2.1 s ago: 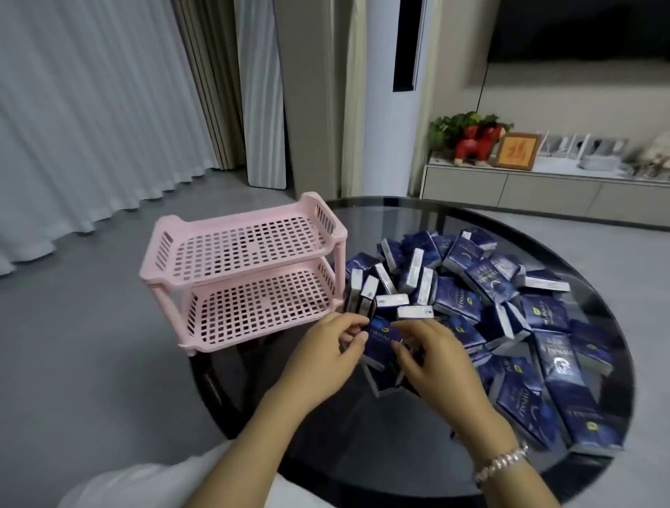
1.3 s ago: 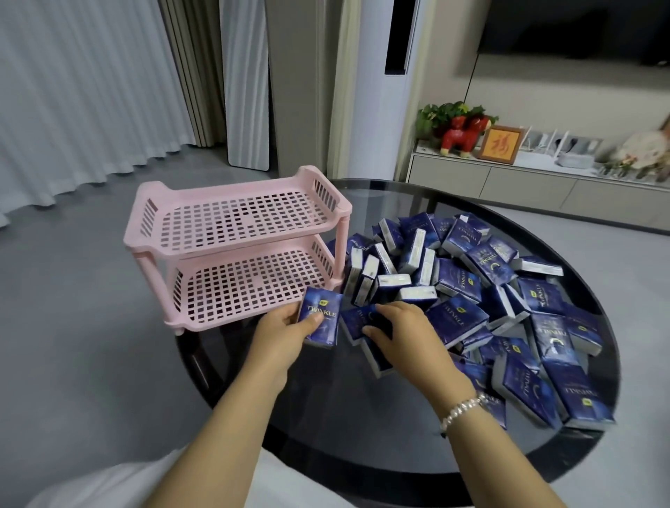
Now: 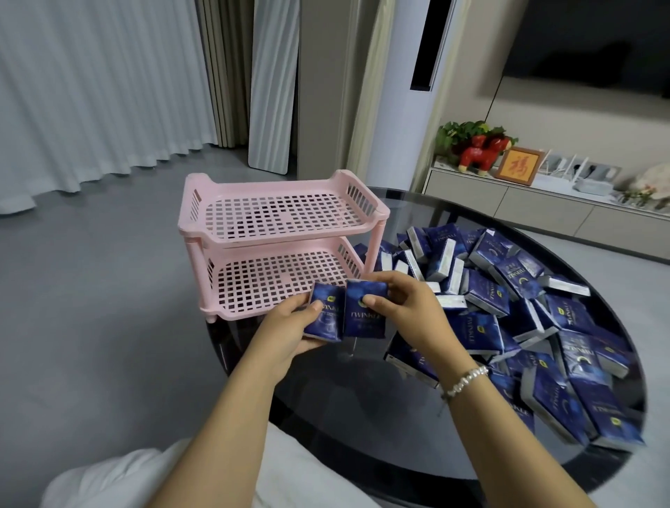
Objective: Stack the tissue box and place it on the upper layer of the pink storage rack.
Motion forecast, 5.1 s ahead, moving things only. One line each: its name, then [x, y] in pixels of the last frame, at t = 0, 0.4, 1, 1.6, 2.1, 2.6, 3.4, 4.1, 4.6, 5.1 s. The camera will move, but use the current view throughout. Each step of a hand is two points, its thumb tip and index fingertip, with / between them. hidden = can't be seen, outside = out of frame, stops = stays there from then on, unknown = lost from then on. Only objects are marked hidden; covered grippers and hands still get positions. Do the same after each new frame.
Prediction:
blue tissue pack: [327, 311] [346, 313] [342, 318] [336, 315] [330, 315] [343, 306] [353, 146] [328, 158] [333, 157] [336, 154]
blue tissue pack: [365, 309] [371, 314] [363, 325] [352, 320] [337, 319] [346, 318] [358, 152] [332, 164] [338, 165] [340, 161]
blue tissue pack: [410, 359] [410, 359] [407, 350] [389, 316] [357, 326] [351, 345] [361, 190] [337, 190] [341, 192] [343, 187]
left hand: [320, 302]/[324, 294] [359, 307]/[361, 298] [361, 319]/[362, 309] [356, 317]/[352, 304] [357, 337]/[342, 305] [350, 363]/[331, 293] [366, 191]/[350, 148] [335, 191]/[317, 147] [341, 188]/[317, 141] [339, 179]/[324, 145]
right hand: [363, 296]/[362, 277] [368, 292]/[366, 271] [414, 359]/[417, 347] [393, 315]/[386, 313] [370, 324]/[353, 302] [360, 351]/[355, 292] [374, 181]/[367, 139] [344, 183]/[335, 147] [345, 184]/[340, 145] [354, 181]/[349, 146]

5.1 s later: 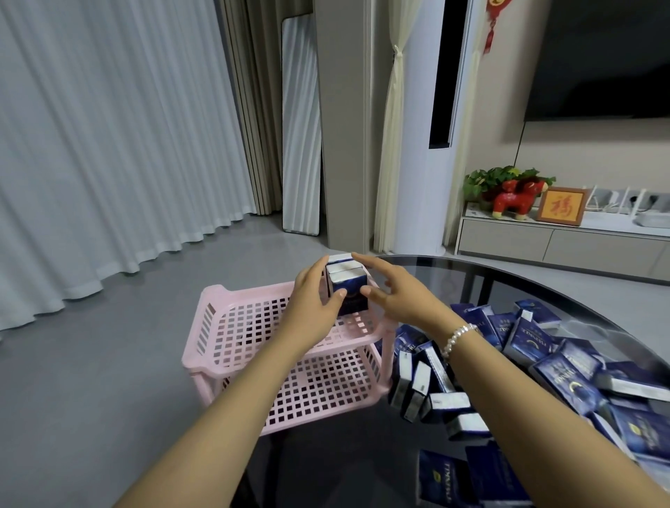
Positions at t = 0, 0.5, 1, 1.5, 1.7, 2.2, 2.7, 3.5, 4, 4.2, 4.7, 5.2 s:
blue tissue pack: [443, 479] [443, 479] [441, 472] [423, 463] [410, 463] [403, 478] [408, 471] [394, 459] [379, 455] [377, 458] [386, 468] [385, 436]
blue tissue pack: [496, 474] [496, 474] [505, 489] [517, 504] [500, 498] [443, 498] [449, 456] [420, 460] [403, 454] [400, 458] [404, 466] [396, 450]
blue tissue pack: [470, 425] [470, 425] [470, 425] [470, 425] [470, 425] [470, 425] [470, 425] [477, 435] [461, 426] [455, 422] [428, 421] [422, 444]
left hand: [342, 287]/[327, 251] [411, 396]/[422, 388] [447, 489]/[428, 444] [419, 476]/[403, 421] [400, 458]/[401, 440] [405, 464]/[401, 439] [401, 459]/[398, 440] [409, 452]/[394, 431] [392, 443]/[389, 427] [391, 443]/[388, 427] [392, 446]/[387, 433] [432, 460]/[409, 425]
right hand: [359, 286]/[351, 250] [430, 390]/[421, 380] [490, 496]/[480, 462] [502, 488]/[515, 456] [493, 472]/[497, 451] [438, 473]/[433, 415] [465, 453]/[474, 427] [480, 450]/[480, 424] [471, 417]/[471, 410] [471, 404]/[459, 393] [446, 435]/[444, 414] [436, 475]/[428, 439]

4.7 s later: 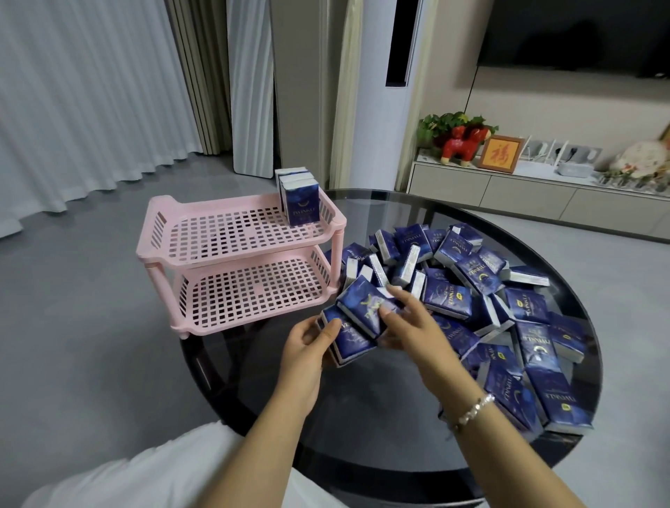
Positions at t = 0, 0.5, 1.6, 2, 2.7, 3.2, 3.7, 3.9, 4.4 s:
blue tissue pack: [333, 351] [335, 326] [340, 320] hidden hidden hidden hidden hidden [289, 329]
blue tissue pack: [347, 337] [340, 324] [345, 319] hidden hidden hidden hidden hidden [298, 328]
blue tissue pack: [367, 306] [364, 324] [373, 322] [346, 319] [331, 319] [327, 320] [317, 327] [314, 329] [308, 330]
blue tissue pack: [386, 294] [386, 294] [424, 305] [374, 315] [357, 318] [355, 319] [345, 326] [343, 330] [319, 331]
blue tissue pack: [417, 285] [417, 285] [417, 285] [417, 285] [418, 287] [415, 286] [388, 301] [375, 305] [340, 328]
left hand: [337, 323]/[333, 317] [368, 325]/[352, 310] [374, 318]/[365, 304] [361, 316]/[352, 300] [359, 320]/[349, 305] [358, 322]/[346, 304] [349, 330]/[335, 310] [355, 332]/[332, 311] [333, 337]/[319, 304]
right hand: [380, 307]/[380, 294] [371, 335]/[366, 313] [426, 291]/[424, 292] [379, 307]/[374, 312] [410, 287]/[432, 272] [410, 285]/[425, 273] [397, 300]/[412, 288] [378, 307]/[377, 277] [342, 336]/[357, 332]

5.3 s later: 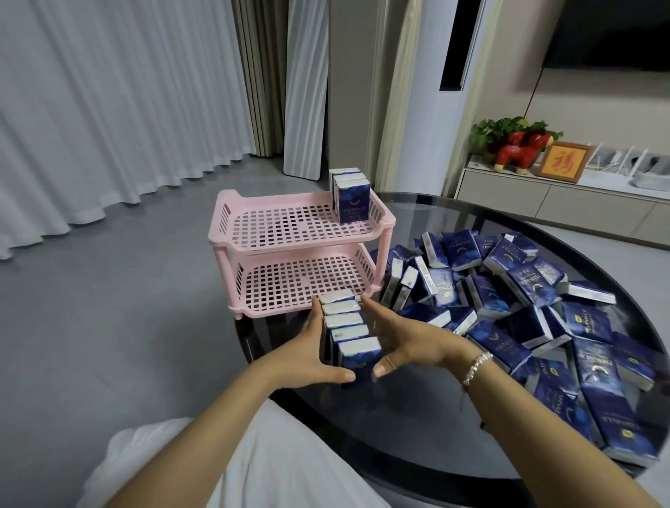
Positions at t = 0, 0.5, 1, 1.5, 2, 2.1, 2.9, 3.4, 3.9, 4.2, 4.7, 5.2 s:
blue tissue pack: [336, 297] [336, 294] [358, 244] [359, 160] [350, 159] [351, 159] [351, 163] [353, 165] [352, 161] [347, 162] hidden hidden
blue tissue pack: [340, 308] [341, 303] [361, 255] [363, 171] [353, 170] [353, 170] [352, 176] [354, 181] [352, 182] [355, 184] stops
blue tissue pack: [343, 320] [344, 314] [363, 266] [367, 182] [355, 180] [355, 180] [354, 189] [357, 195] stops
blue tissue pack: [349, 334] [345, 326] [365, 278] [376, 178] [361, 174] [361, 174] [357, 186] [360, 195] [359, 191] [360, 192] [355, 188] [352, 197]
blue tissue pack: [359, 359] [352, 348] [381, 307] [381, 206] [368, 195] [366, 195] [360, 204] [362, 209] [361, 207] [359, 209] [358, 205] [363, 204]
left hand: [353, 373]/[312, 289] [360, 365]/[313, 285] [390, 317]/[337, 235] [388, 200]/[336, 163] [379, 185]/[334, 158] [378, 187]/[334, 156] [366, 215]/[336, 159] [365, 226]/[356, 170] [348, 178]/[343, 150] [346, 182]/[352, 165] [340, 162]/[338, 147] [364, 186]/[355, 159]
right hand: [373, 376]/[359, 296] [364, 360]/[341, 302] [387, 305]/[367, 256] [385, 204]/[373, 173] [370, 198]/[361, 161] [367, 198]/[363, 158] [366, 209]/[364, 162] [369, 216]/[364, 175] [361, 198]/[360, 161] [361, 199]/[359, 158] [357, 198]/[355, 172] [359, 214]/[359, 195]

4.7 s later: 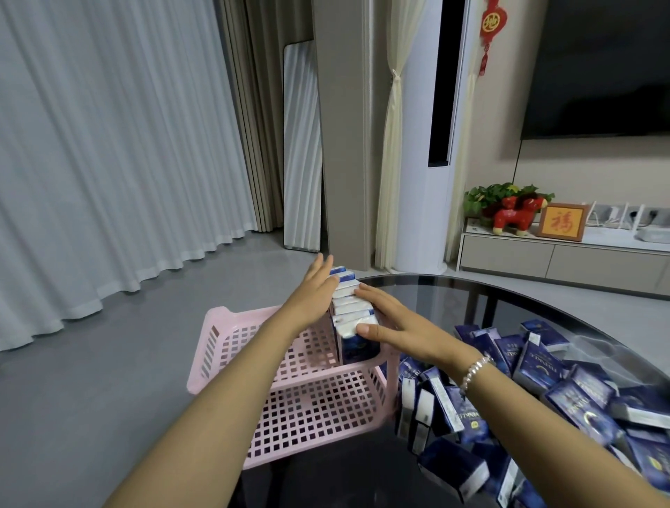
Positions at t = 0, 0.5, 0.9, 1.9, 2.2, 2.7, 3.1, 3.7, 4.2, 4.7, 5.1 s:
blue tissue pack: [353, 311] [351, 320] [357, 342] [368, 347] [370, 336] [369, 339] [367, 344] stops
blue tissue pack: [358, 340] [364, 342] [395, 304] [395, 301] [405, 294] [403, 294] [401, 316] [398, 458] [392, 477] [359, 472] [350, 471]
blue tissue pack: [453, 467] [453, 467] [453, 467] [453, 467] [453, 467] [453, 467] [453, 467] [446, 466] [439, 455] [384, 458] [377, 457]
left hand: [335, 276]/[332, 255] [363, 304]/[351, 268] [368, 308]/[351, 268] [380, 341]/[371, 330] [375, 328]/[360, 319] [376, 339]/[345, 307] [368, 325]/[369, 312] [396, 448]/[387, 438] [387, 465]/[374, 436] [375, 453]/[360, 435] [366, 453]/[350, 433]
right hand: [356, 328]/[352, 288] [360, 346]/[359, 320] [402, 286]/[395, 280] [408, 281]/[403, 282] [419, 279]/[419, 274] [421, 283]/[420, 276] [413, 294]/[405, 288] [441, 457]/[454, 429] [437, 484]/[461, 432] [421, 415]/[426, 382] [393, 420]/[406, 381]

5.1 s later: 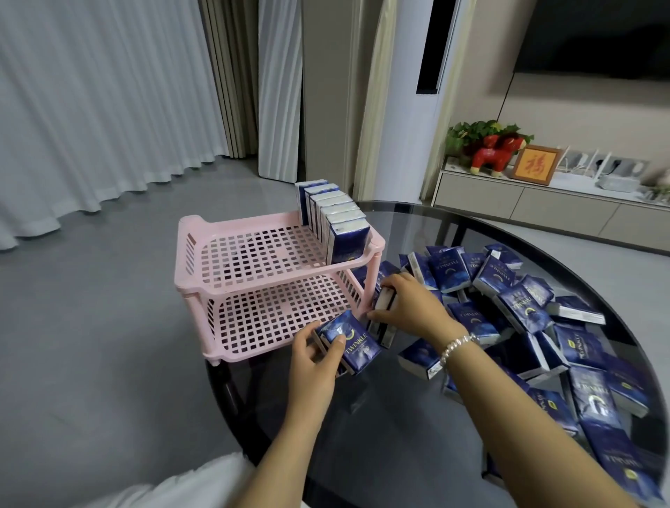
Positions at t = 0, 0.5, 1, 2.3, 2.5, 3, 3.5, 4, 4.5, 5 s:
blue tissue pack: [327, 350] [325, 364] hidden [335, 329] [325, 283] [277, 163] [281, 179] [287, 186] hidden hidden
blue tissue pack: [350, 341] [346, 357] hidden [341, 344] [332, 299] [280, 166] [283, 185] [288, 189] stops
pair of blue tissue packs: [383, 314] [382, 327] [352, 353] [351, 383] [346, 346] [292, 207] [294, 213] [295, 222] [298, 222] [299, 218]
left hand: [342, 336]/[328, 321] [341, 349]/[327, 334] [356, 347]/[334, 331] [357, 404]/[334, 321] [356, 368]/[325, 274] [301, 223]/[252, 145] [297, 224]/[262, 161] [301, 233]/[273, 172] [301, 220]/[286, 175] [303, 203]/[292, 167]
right hand: [366, 312]/[380, 283] [386, 349]/[409, 321] [343, 397]/[377, 350] [368, 394]/[347, 325] [363, 351]/[341, 278] [309, 217]/[290, 158] [303, 215]/[292, 170] [305, 222]/[285, 176] [305, 220]/[285, 179] [314, 209]/[297, 175]

